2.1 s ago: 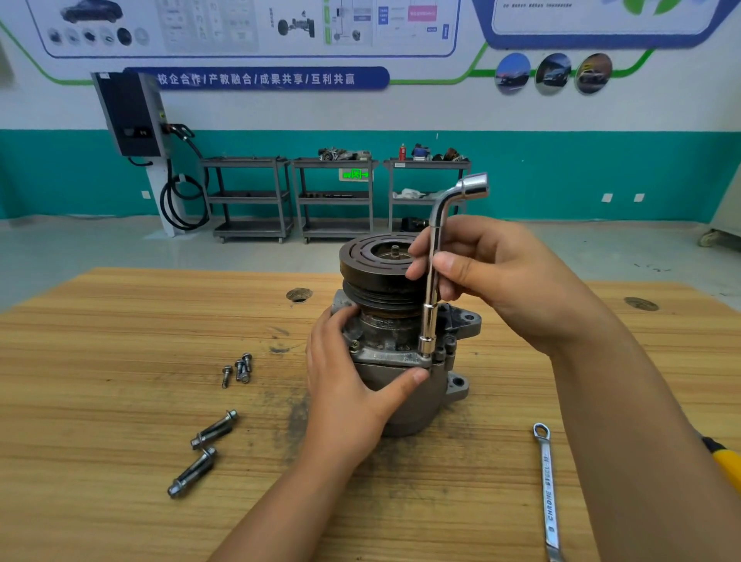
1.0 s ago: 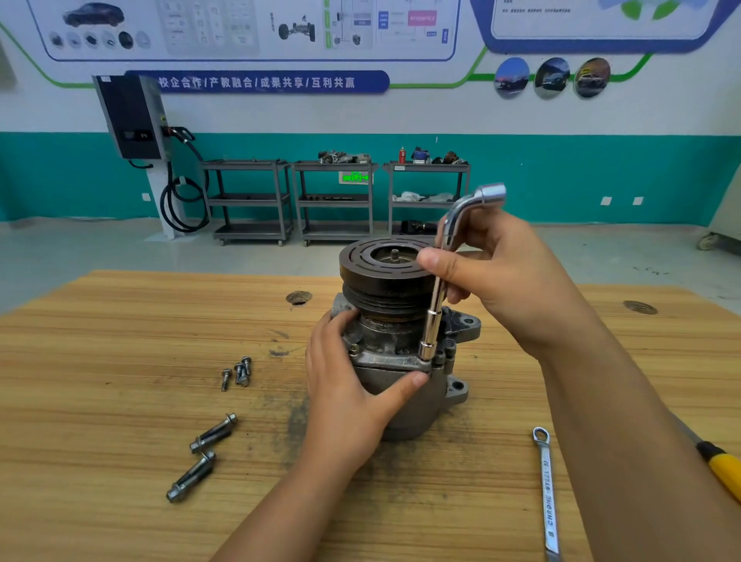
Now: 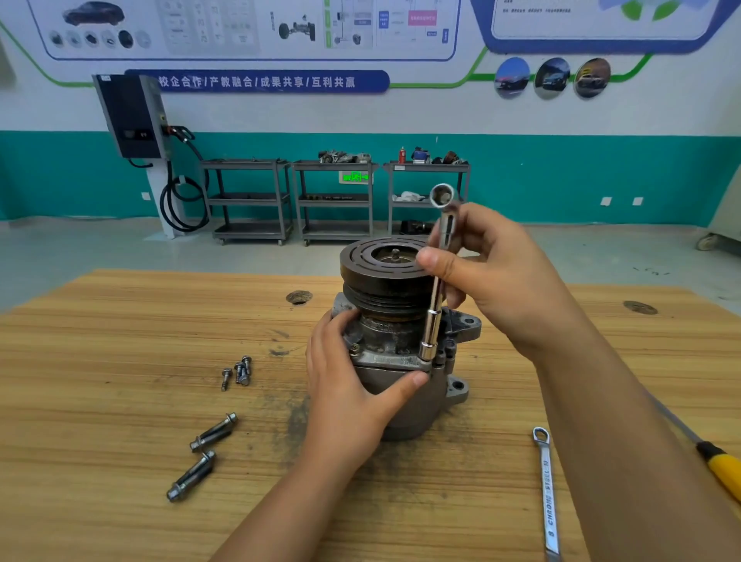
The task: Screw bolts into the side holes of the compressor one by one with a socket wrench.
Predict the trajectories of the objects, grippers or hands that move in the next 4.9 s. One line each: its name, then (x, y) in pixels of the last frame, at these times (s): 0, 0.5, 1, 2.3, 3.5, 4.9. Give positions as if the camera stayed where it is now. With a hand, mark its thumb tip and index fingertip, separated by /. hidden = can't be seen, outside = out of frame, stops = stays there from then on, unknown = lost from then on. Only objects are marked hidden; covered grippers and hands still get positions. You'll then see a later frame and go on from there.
right hand: (416, 253)/(425, 245) (424, 251)/(416, 252) (403, 264)/(418, 255) (422, 261)/(419, 255) (402, 189)/(415, 243) (421, 177)/(421, 201)

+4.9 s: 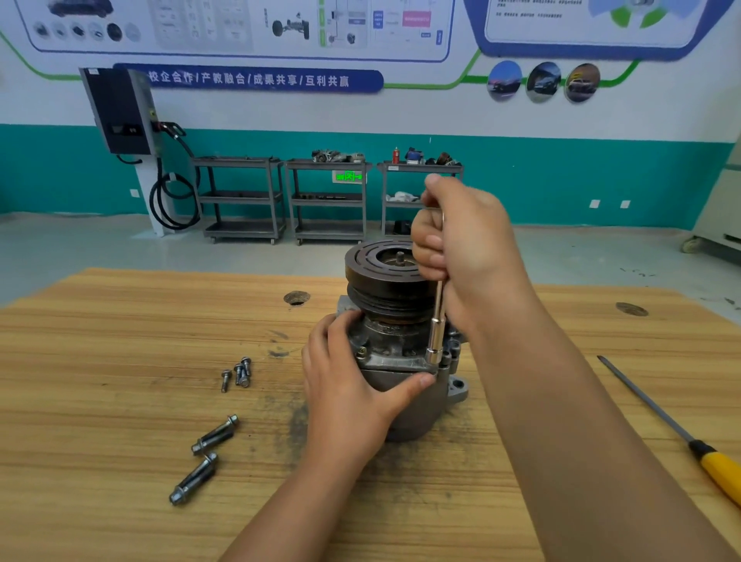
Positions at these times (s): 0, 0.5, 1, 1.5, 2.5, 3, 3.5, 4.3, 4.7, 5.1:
L-shaped chrome socket wrench: (440, 285) (439, 287) (442, 276) (443, 279) (508, 301) (495, 328) (526, 338) (503, 336) stops
short silver bolt: (226, 380) (226, 380) (226, 380) (226, 380) (226, 380) (226, 380) (226, 380) hidden hidden (326, 323)
left hand: (435, 377)/(361, 306) (437, 376)/(361, 307) (435, 376)/(361, 307) (437, 378)/(361, 307) (467, 374)/(359, 305) (425, 387)/(357, 292) (392, 386)/(343, 293) (222, 373)/(222, 351) (222, 382)/(221, 379) (331, 309)/(319, 313)
right hand: (428, 181)/(429, 205) (421, 184)/(435, 207) (451, 177)/(437, 201) (451, 193)/(454, 209) (491, 191)/(482, 223) (448, 239)/(439, 251) (460, 233)/(448, 263) (448, 233)/(438, 265) stops

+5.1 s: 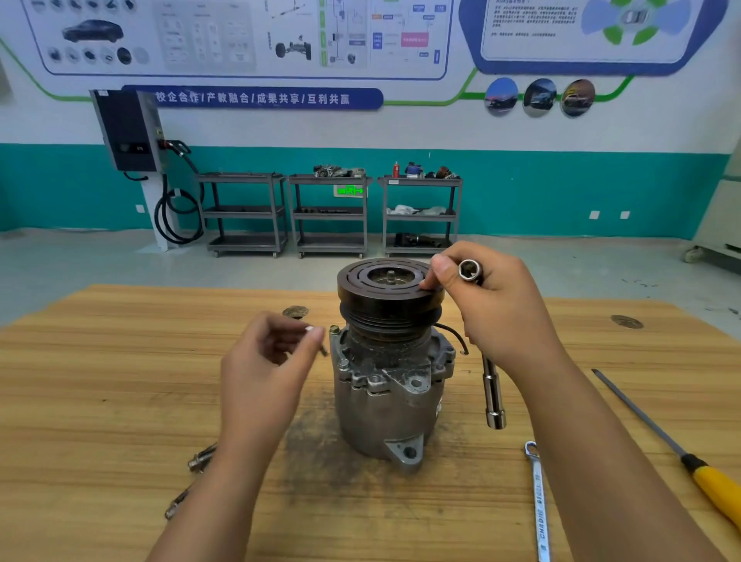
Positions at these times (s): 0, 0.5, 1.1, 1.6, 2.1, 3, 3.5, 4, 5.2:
L-shaped chrome socket wrench: (486, 355) (469, 317) (415, 287) (386, 287) (386, 292) (376, 290) stops
short silver bolt: (317, 341) (375, 359) (371, 368) (369, 369) (361, 378) (362, 381) (362, 381) hidden (365, 382)
left hand: (323, 326)/(312, 330) (376, 363)/(376, 357) (388, 371)/(378, 342) (384, 374)/(379, 349) (372, 376)/(380, 354) (381, 346)/(383, 348) (374, 350)/(381, 348) (383, 348)/(382, 350) (368, 344)/(386, 341)
right hand: (434, 255)/(424, 285) (458, 225)/(455, 263) (417, 256)/(415, 246) (380, 251)/(369, 251) (381, 270)/(362, 258) (349, 275)/(364, 271) (346, 282)/(372, 278) (355, 285)/(370, 276) (368, 279)/(352, 268)

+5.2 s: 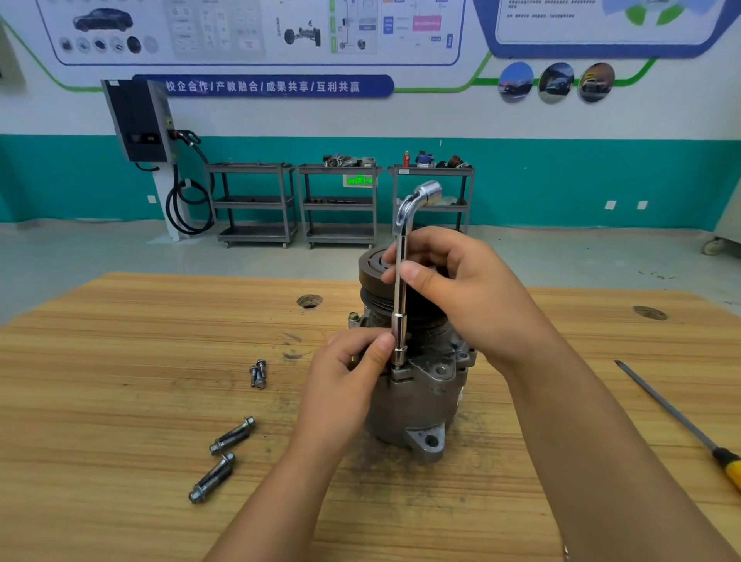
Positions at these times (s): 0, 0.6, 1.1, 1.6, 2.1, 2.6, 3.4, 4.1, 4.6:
left hand: (392, 330)/(410, 327) (412, 338)/(409, 331) (409, 341)/(408, 339) (402, 344)/(406, 341) (399, 338)/(410, 336) (391, 336)/(407, 336) (409, 341)/(407, 337) (398, 334)/(419, 334) (399, 337)/(416, 332)
right hand: (393, 264)/(378, 251) (381, 269)/(386, 260) (377, 273)/(393, 262) (377, 266)/(392, 260) (383, 265)/(384, 252) (394, 260)/(384, 251) (378, 266)/(386, 253) (391, 267)/(389, 259) (384, 269)/(385, 263)

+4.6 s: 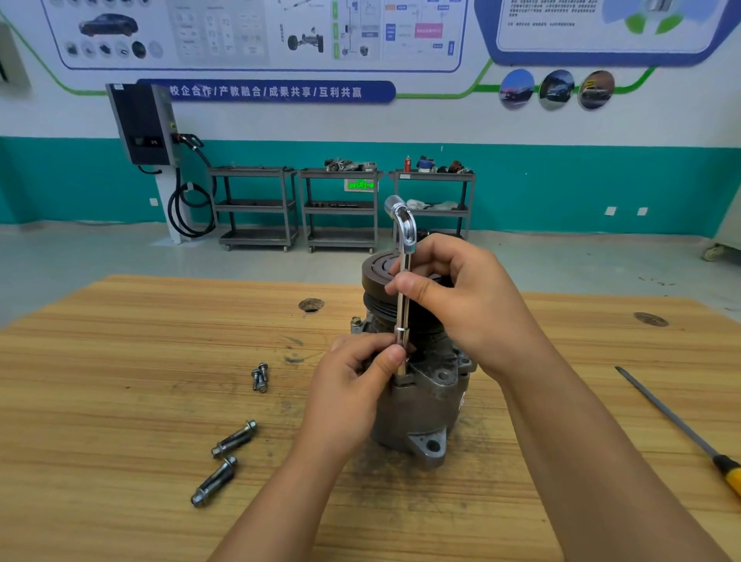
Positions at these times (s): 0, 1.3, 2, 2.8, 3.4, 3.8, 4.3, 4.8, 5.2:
L-shaped chrome socket wrench: (403, 291) (407, 290) (455, 263) (478, 295) (458, 308) (459, 309) (456, 308) (453, 309) (449, 302)
gray metal compressor with pulley: (416, 355) (416, 355) (415, 353) (404, 350) stops
left hand: (401, 342)/(419, 337) (392, 339)/(419, 346) (422, 381)/(365, 319) (340, 337)/(334, 328) (261, 373)/(269, 360) (261, 378)/(266, 373) (325, 343)/(322, 348) (379, 331)/(385, 337) (374, 337)/(383, 344)
right hand: (388, 275)/(388, 269) (384, 223)/(437, 224) (494, 184)/(466, 221) (488, 212)/(452, 258) (461, 220)/(429, 269) (459, 221)/(432, 271) (448, 225)/(430, 270) (456, 226)/(428, 267) (450, 224)/(429, 244)

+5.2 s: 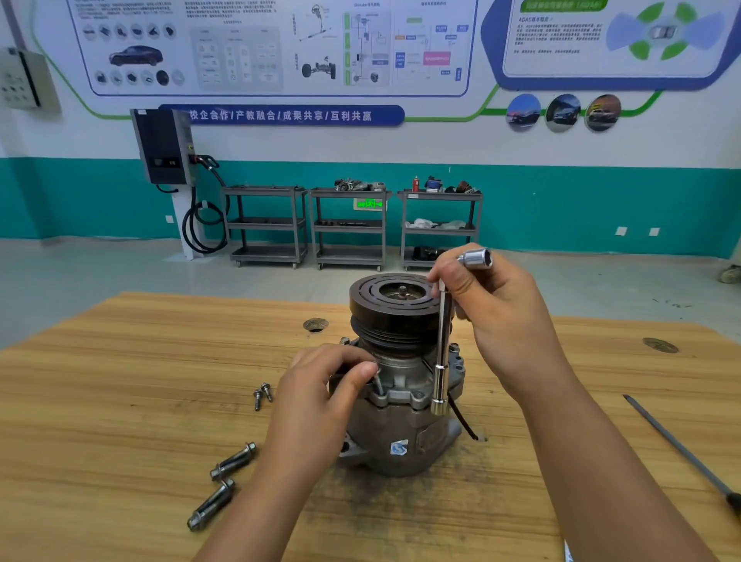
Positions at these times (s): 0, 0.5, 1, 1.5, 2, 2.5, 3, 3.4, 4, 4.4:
L-shaped chrome socket wrench: (443, 331) (429, 311) (383, 301) (385, 303) (386, 306) (382, 305) (385, 309) stops
short silver bolt: (377, 381) (379, 382) (378, 385) (379, 388) (379, 392) stops
left hand: (372, 362)/(380, 370) (389, 387)/(387, 381) (390, 388)/(382, 382) (392, 388)/(383, 378) (359, 371)/(386, 372) (378, 371)/(388, 374) stops
right hand: (444, 255)/(425, 274) (442, 260)/(431, 245) (383, 249)/(364, 233) (383, 252)/(362, 240) (387, 284)/(369, 281) (357, 293)/(374, 286) (373, 292)/(362, 286) (382, 290)/(360, 284) (370, 290)/(367, 287) (382, 288)/(365, 286)

